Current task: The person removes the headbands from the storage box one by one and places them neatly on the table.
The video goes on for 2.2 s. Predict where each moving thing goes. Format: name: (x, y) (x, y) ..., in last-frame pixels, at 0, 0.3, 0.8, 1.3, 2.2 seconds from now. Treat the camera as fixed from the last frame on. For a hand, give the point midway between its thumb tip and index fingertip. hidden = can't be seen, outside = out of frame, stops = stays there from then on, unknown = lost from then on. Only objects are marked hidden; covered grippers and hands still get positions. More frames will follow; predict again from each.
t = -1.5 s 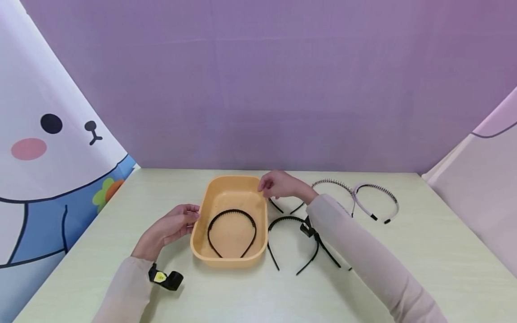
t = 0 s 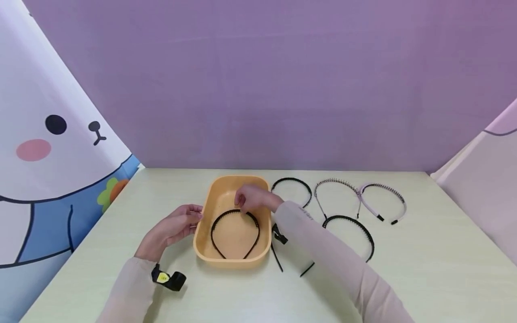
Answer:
black toothed headband: (235, 232) (236, 233) (236, 233) (233, 228) (256, 215)
right hand: (238, 211) (238, 213) (237, 211) (236, 203) (259, 190)

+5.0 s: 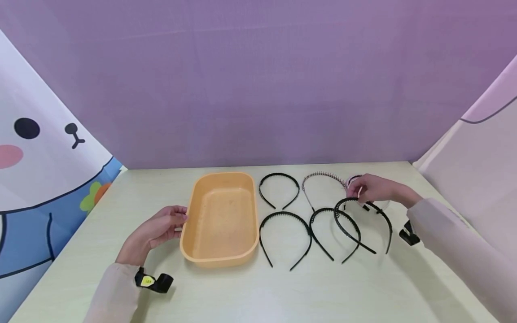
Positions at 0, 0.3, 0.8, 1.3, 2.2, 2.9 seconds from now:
black toothed headband: (363, 223) (373, 227) (386, 236) (391, 240) stops
right hand: (354, 201) (362, 205) (374, 212) (380, 217) (385, 217) (384, 209)

